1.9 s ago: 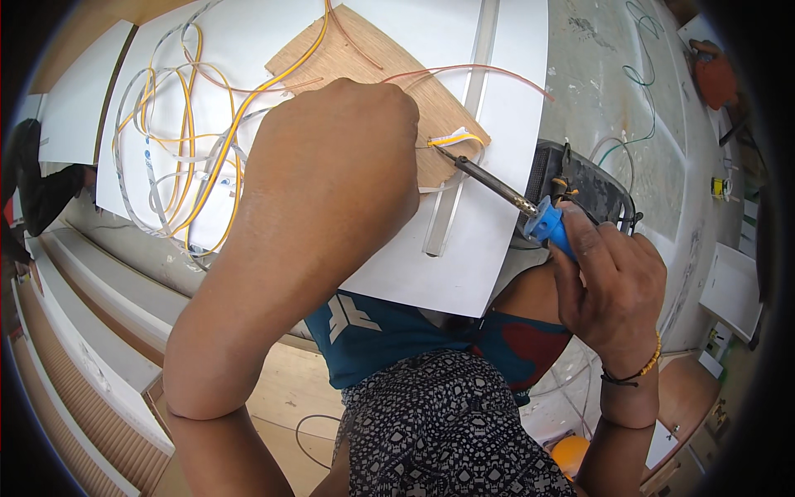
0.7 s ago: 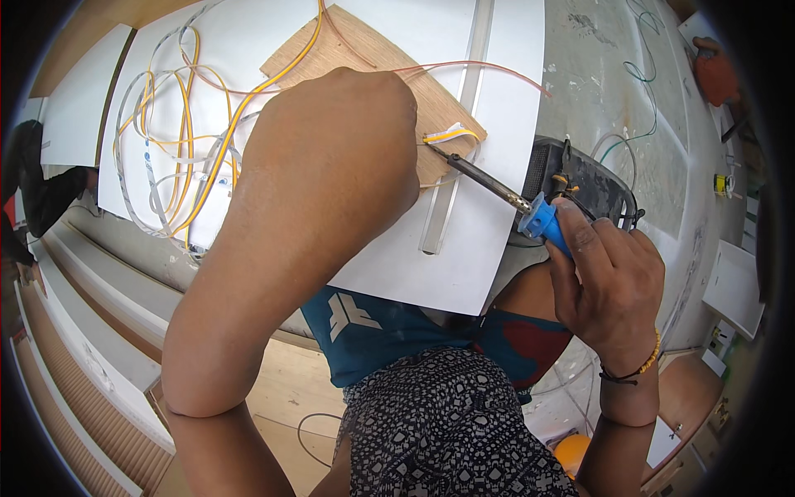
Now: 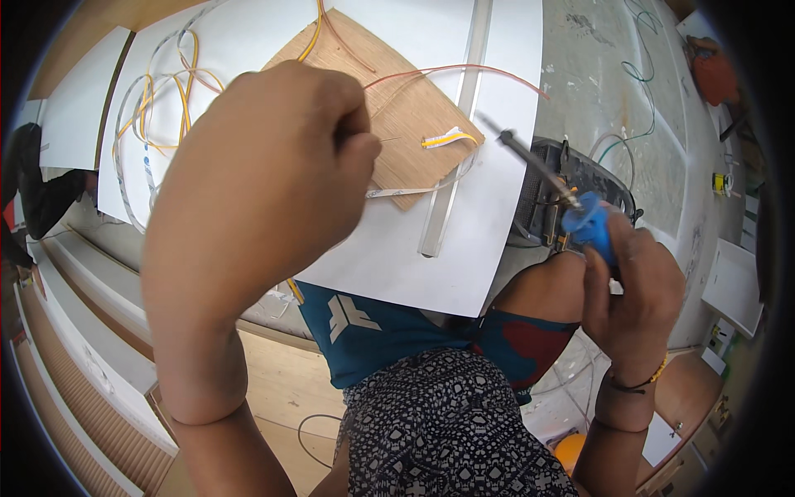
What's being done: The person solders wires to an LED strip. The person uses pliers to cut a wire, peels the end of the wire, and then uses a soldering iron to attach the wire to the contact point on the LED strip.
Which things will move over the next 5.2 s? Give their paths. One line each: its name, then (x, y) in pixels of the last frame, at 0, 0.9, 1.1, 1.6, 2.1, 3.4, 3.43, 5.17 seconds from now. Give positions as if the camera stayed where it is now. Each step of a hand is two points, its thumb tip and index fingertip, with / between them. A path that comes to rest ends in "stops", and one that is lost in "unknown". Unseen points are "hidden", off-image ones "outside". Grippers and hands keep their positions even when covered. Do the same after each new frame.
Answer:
blue-handled soldering iron: (580, 211) (665, 165) (643, 177) (607, 189) (590, 198) (467, 174) (466, 174) hidden
left hand: (351, 139)/(329, 141) (392, 226)/(378, 217) (404, 215)/(387, 210) (441, 239)/(435, 238) (373, 186)/(363, 179) (321, 104)/(309, 114) stops
right hand: (590, 252)/(605, 206) (657, 172)/(649, 173) (635, 188)/(627, 187) (602, 214)/(601, 194) (584, 241)/(582, 205) (486, 226)/(500, 184) (485, 226)/(500, 184) unknown

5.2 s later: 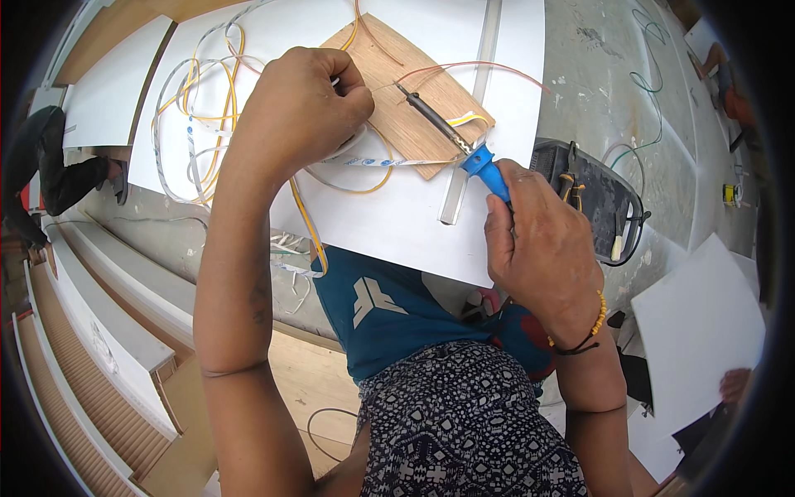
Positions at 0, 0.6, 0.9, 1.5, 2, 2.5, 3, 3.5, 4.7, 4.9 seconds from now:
blue-handled soldering iron: hidden (482, 156) (478, 150) (474, 152) (473, 154) (495, 149) (702, 187) (530, 177) (484, 171) (476, 170)

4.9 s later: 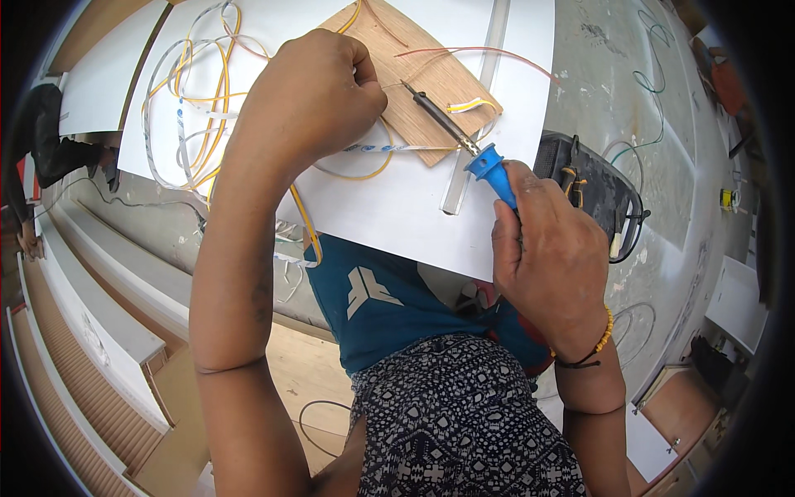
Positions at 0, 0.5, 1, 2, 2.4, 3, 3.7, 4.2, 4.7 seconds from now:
blue-handled soldering iron: (482, 159) (481, 159) (483, 158) (504, 162) (500, 159) (542, 68) (537, 101) (496, 159) (493, 162)
small spool of solder wire: hidden hidden hidden hidden hidden (419, 182) (355, 151) (326, 135) (323, 135)
left hand: (360, 86)/(349, 89) (361, 88)/(352, 91) (361, 87)/(352, 90) (362, 89)/(351, 88) (356, 89)/(348, 93) (465, 160)/(444, 159) (390, 119)/(382, 117) (366, 102)/(360, 106) (363, 99)/(357, 103)
right hand: (503, 208)/(511, 168) (503, 209)/(513, 170) (504, 209)/(513, 171) (520, 212)/(530, 171) (520, 208)/(528, 167) (485, 146)/(475, 131) (516, 156)/(516, 153) (510, 203)/(523, 182) (507, 205)/(521, 180)

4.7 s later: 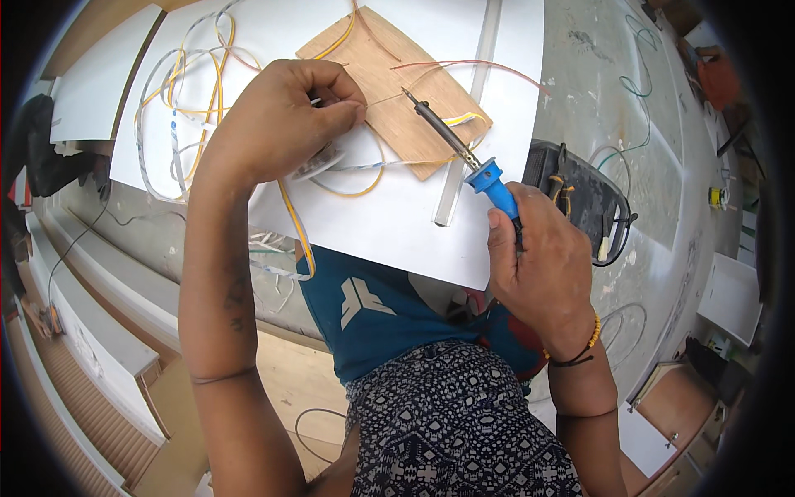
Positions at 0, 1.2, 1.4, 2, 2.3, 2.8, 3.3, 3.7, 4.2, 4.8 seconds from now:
blue-handled soldering iron: (482, 174) (476, 170) (478, 171) (489, 172) (497, 172) (475, 171) (498, 168) (687, 173) (682, 162) (622, 191)
small spool of solder wire: (316, 149) (315, 150) (314, 151) (315, 149) (316, 150) (317, 151) (317, 148) (314, 146) (268, 84) (271, 38)
right hand: (496, 216)/(509, 191) (493, 217)/(508, 202) (495, 217)/(511, 197) (507, 216)/(520, 187) (512, 216)/(524, 191) (494, 218)/(509, 189) (510, 213)/(522, 185) (660, 215)/(666, 188) (670, 167)/(664, 164) (612, 203)/(600, 195)

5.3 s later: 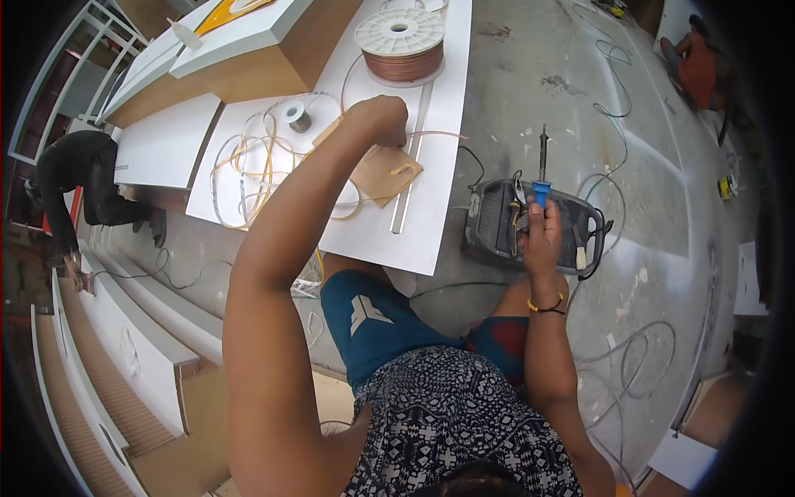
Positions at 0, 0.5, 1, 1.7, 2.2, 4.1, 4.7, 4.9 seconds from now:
blue-handled soldering iron: (542, 185) (518, 181) (459, 166) (463, 179) (466, 188) (459, 202) (451, 194) (453, 194)
short piece of copper twin wire: (420, 133) (359, 155) (356, 211) (382, 240) (404, 237) (354, 190) (350, 196) (341, 184)
left hand: (396, 144)/(393, 137) (368, 157)/(364, 155) (366, 206)/(371, 202) (391, 253)/(383, 230) (413, 243)/(410, 221) (359, 185)/(357, 187) (354, 188)/(358, 190) (351, 179)/(359, 180)
right hand: (534, 204)/(526, 200) (492, 208)/(491, 204) (415, 207)/(417, 186) (419, 212)/(413, 210) (417, 226)/(413, 225) (442, 229)/(454, 216) (431, 224)/(441, 208) (435, 225)/(443, 209)

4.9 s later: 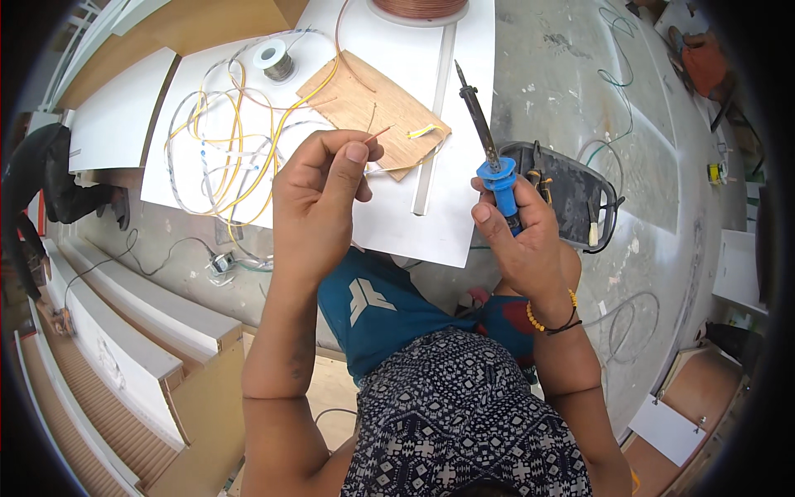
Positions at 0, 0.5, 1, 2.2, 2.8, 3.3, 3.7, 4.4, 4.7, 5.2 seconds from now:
blue-handled soldering iron: (496, 169) (506, 178) (504, 170) (486, 194) (484, 194) (484, 195) (485, 195) (489, 193) (486, 193) (492, 191)
short piece of copper twin wire: (354, 155) (362, 158) (388, 160) (399, 141) stops
left hand: (364, 146)/(372, 145) (372, 148)/(372, 146) (382, 145)/(374, 149) (385, 143)/(377, 141) (385, 141)/(378, 141) stops
right hand: (474, 209)/(478, 185) (484, 212)/(490, 193) (486, 203)/(497, 190) (498, 227)/(506, 191) (498, 228)/(505, 190) (498, 230)/(505, 190) (499, 231)/(505, 189) (502, 228)/(507, 186) (500, 228)/(505, 186) (512, 223)/(513, 185)

